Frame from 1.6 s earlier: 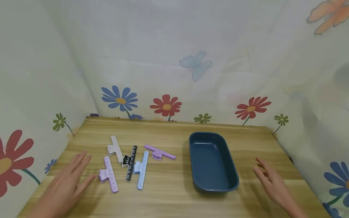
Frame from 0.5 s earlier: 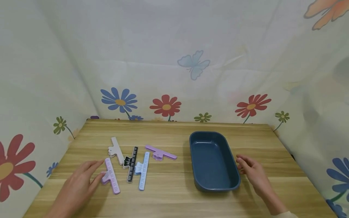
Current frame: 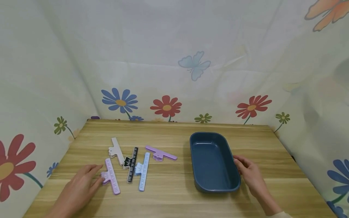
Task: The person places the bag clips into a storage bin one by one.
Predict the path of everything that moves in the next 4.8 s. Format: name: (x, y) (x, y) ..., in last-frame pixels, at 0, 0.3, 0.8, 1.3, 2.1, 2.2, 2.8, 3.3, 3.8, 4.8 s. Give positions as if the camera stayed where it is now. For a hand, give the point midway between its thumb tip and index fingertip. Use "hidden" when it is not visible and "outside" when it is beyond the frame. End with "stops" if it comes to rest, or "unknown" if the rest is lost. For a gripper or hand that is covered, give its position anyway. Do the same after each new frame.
light purple bag clip: (112, 176) (112, 176) (112, 176) (113, 177) (110, 171) (110, 170) (107, 154) (104, 135) (102, 134) (124, 135)
left hand: (102, 170) (104, 173) (104, 175) (105, 175) (107, 165) (107, 163) (105, 147) (99, 127) (98, 124) (120, 126)

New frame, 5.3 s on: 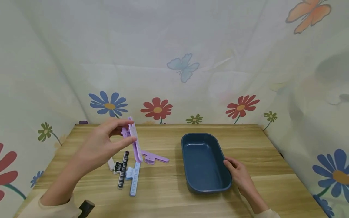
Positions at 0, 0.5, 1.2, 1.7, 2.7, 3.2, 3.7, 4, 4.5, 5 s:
light purple bag clip: (135, 140) (156, 141) (181, 141) (196, 144) (217, 144) (221, 144) (220, 145) (219, 148) (217, 153) (213, 159)
left hand: (132, 131) (154, 132) (178, 133) (193, 135) (214, 135) (218, 135) (218, 137) (217, 140) (215, 146) (212, 152)

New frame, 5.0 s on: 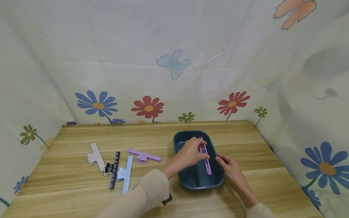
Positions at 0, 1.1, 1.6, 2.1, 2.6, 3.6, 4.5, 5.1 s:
left hand: (204, 149) (204, 155) (203, 156) (200, 160) (200, 156) (209, 135) (217, 117) (205, 115)

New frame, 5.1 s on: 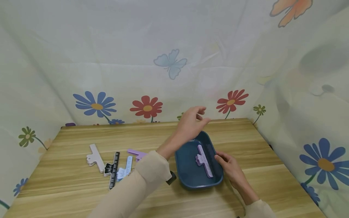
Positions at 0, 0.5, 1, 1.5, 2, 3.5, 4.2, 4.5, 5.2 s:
left hand: (204, 113) (188, 110) (170, 108) (151, 108) (135, 110) (132, 123) (134, 135) (136, 142) (137, 152)

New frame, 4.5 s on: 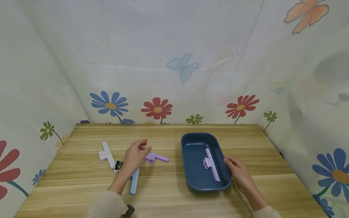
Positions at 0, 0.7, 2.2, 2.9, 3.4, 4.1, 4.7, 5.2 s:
purple bag clip: (152, 156) (152, 156) (152, 156) (152, 155) (151, 152) (149, 148) (150, 137) (148, 123)
left hand: (146, 142) (146, 152) (148, 156) (147, 152) (146, 147) (145, 141) (147, 130) (144, 116)

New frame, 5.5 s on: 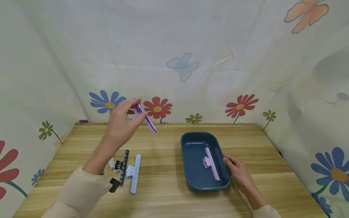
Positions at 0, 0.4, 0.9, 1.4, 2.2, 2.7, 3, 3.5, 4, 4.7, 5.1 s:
purple bag clip: (145, 114) (143, 112) (142, 111) (144, 112) (160, 113) (174, 117) (183, 120) (196, 124) (205, 127) (210, 127) (212, 127)
left hand: (141, 108) (139, 105) (138, 104) (141, 104) (157, 106) (172, 109) (180, 112) (194, 115) (202, 118) (208, 119) (209, 119)

